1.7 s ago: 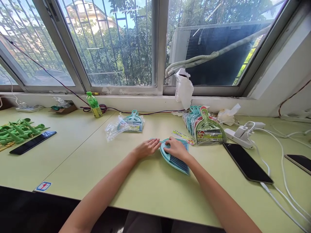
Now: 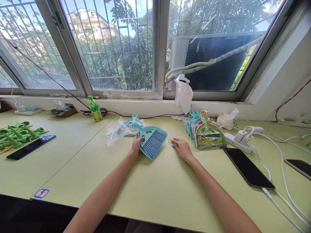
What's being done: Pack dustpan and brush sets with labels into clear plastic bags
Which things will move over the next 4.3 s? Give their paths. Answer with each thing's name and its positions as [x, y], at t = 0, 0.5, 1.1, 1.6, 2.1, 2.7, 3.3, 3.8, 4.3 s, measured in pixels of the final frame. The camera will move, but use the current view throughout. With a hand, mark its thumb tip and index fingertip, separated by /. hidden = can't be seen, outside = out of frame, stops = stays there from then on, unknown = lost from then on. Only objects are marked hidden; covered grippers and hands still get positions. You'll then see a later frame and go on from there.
teal dustpan and brush set: [151, 140] [153, 138] [155, 140] [160, 144] [160, 143] [161, 143] [163, 142] [160, 143] [159, 143]
yellow printed label card: [170, 142] [176, 143] [179, 137] [162, 149] [162, 149] [164, 148] [163, 152] [168, 148] [169, 148]
left hand: [145, 137]/[143, 132] [152, 142]/[147, 134] [153, 144]/[150, 136] [157, 146]/[157, 140] [156, 142]/[158, 140] [156, 144]/[157, 141] [159, 144]/[157, 140] stops
right hand: [174, 145]/[171, 141] [178, 148]/[177, 141] [179, 141]/[177, 133] [164, 145]/[158, 145] [162, 147]/[158, 145] [165, 145]/[163, 145] [160, 151]/[158, 140] [165, 147]/[164, 134] [166, 143]/[166, 136]

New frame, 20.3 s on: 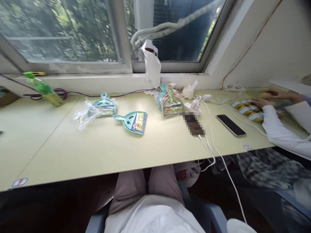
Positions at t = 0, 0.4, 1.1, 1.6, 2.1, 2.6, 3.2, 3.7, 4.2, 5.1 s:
teal dustpan and brush set: [133, 122] [133, 122] [142, 114] [136, 116] [135, 112] [137, 111] [138, 112] [138, 112] [139, 112] [136, 113]
yellow printed label card: [138, 121] [138, 121] [144, 116] [139, 121] [138, 116] [140, 115] [140, 117] [141, 117] [142, 115] [140, 118]

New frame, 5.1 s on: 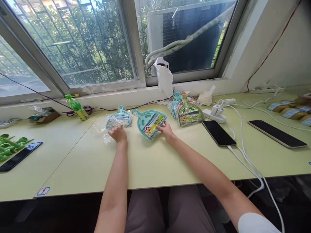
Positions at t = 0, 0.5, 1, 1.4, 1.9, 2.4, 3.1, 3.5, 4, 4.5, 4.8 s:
clear plastic bag: [107, 129] [120, 122] [124, 121] [125, 122] [126, 119] [136, 116] [146, 112] [148, 112] [152, 113] [152, 114] [150, 116]
left hand: [121, 127]/[123, 125] [131, 125]/[133, 125] [135, 128]/[130, 123] [128, 126]/[130, 125] [124, 123]/[126, 121] [135, 125]/[133, 116] [143, 132]/[144, 119] [139, 121]/[145, 122] [150, 124]/[154, 124] [152, 125]/[138, 117] [148, 122]/[140, 112]

